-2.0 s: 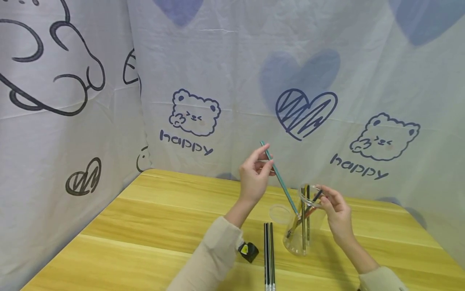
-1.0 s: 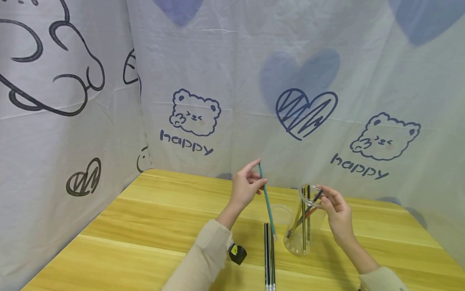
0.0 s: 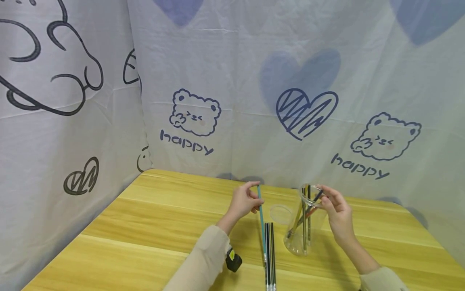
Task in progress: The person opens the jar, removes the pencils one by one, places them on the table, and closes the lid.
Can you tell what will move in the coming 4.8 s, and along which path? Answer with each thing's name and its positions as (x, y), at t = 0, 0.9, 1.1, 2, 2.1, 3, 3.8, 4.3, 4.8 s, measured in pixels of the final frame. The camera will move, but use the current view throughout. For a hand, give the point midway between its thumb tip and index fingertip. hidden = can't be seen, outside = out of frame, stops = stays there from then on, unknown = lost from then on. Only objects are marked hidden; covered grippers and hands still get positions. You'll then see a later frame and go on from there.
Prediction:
teal pencil: (262, 224) (261, 243) (263, 245) (263, 254) stops
left hand: (259, 189) (259, 208) (260, 211) (261, 219) (261, 219) (261, 221) (261, 221) (263, 216) (270, 208)

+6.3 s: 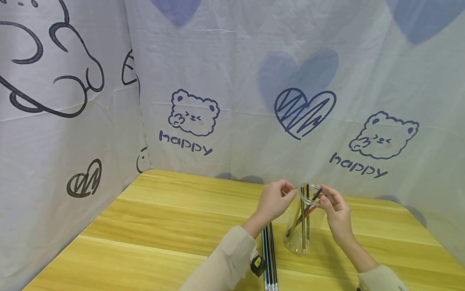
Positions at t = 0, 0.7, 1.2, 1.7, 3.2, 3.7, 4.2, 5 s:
black pencil: (303, 218) (303, 218) (303, 218) (303, 218) (308, 209) (306, 193) (299, 185) (284, 174)
left hand: (291, 188) (299, 186) (299, 189) (300, 191) (303, 182) (295, 167) (284, 161) (267, 153)

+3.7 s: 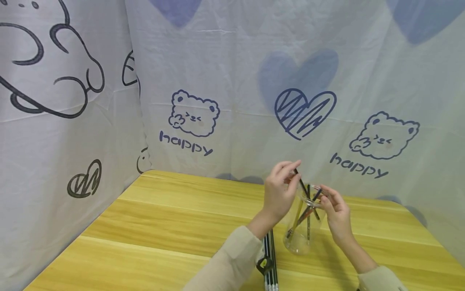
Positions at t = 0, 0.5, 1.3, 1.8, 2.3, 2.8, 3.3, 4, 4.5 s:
black pencil: (307, 193) (299, 185) (284, 174) (280, 177) (272, 185) (268, 198) (267, 211) (265, 223) (263, 231)
left hand: (295, 167) (284, 161) (267, 152) (257, 147) (253, 153) (256, 165) (259, 178) (258, 187) (258, 195)

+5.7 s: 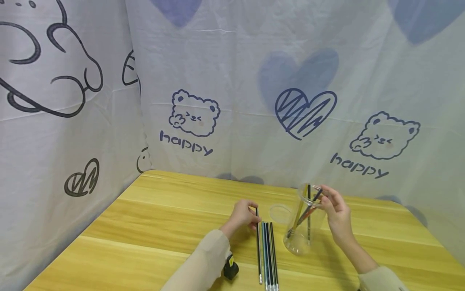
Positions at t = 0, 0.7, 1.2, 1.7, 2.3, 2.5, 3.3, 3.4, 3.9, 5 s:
black pencil: (259, 245) (262, 252) (263, 254) (263, 257) (261, 260) stops
left hand: (257, 209) (258, 215) (258, 219) (257, 221) (261, 217) (263, 215) (276, 201) (277, 200) (286, 193) (305, 181)

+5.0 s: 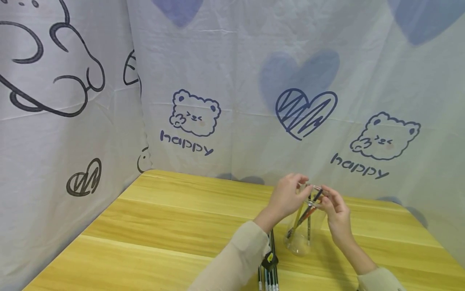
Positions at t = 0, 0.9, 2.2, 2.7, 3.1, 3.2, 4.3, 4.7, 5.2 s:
yellow pencil: (298, 215) (298, 217) (303, 217) (307, 214) (308, 210) (308, 208) (308, 201) (308, 195) (303, 187)
left hand: (305, 182) (307, 187) (307, 185) (303, 179) (302, 177) (301, 177) (300, 176) (299, 172) (295, 165)

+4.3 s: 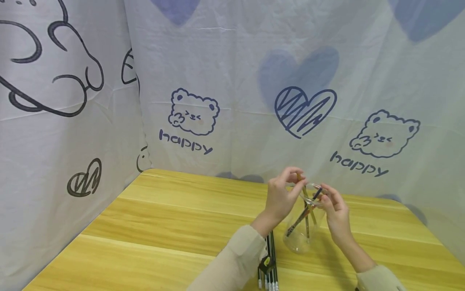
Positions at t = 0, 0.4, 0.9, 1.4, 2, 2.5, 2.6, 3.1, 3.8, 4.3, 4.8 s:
yellow pencil: (307, 200) (307, 193) (302, 185) (294, 175) (285, 168) (281, 179) (281, 182) (273, 195) (264, 209) (260, 217) (255, 225)
left hand: (299, 174) (297, 171) (294, 164) (282, 156) (268, 149) (270, 154) (269, 156) (265, 164) (259, 179) (257, 187) (253, 194)

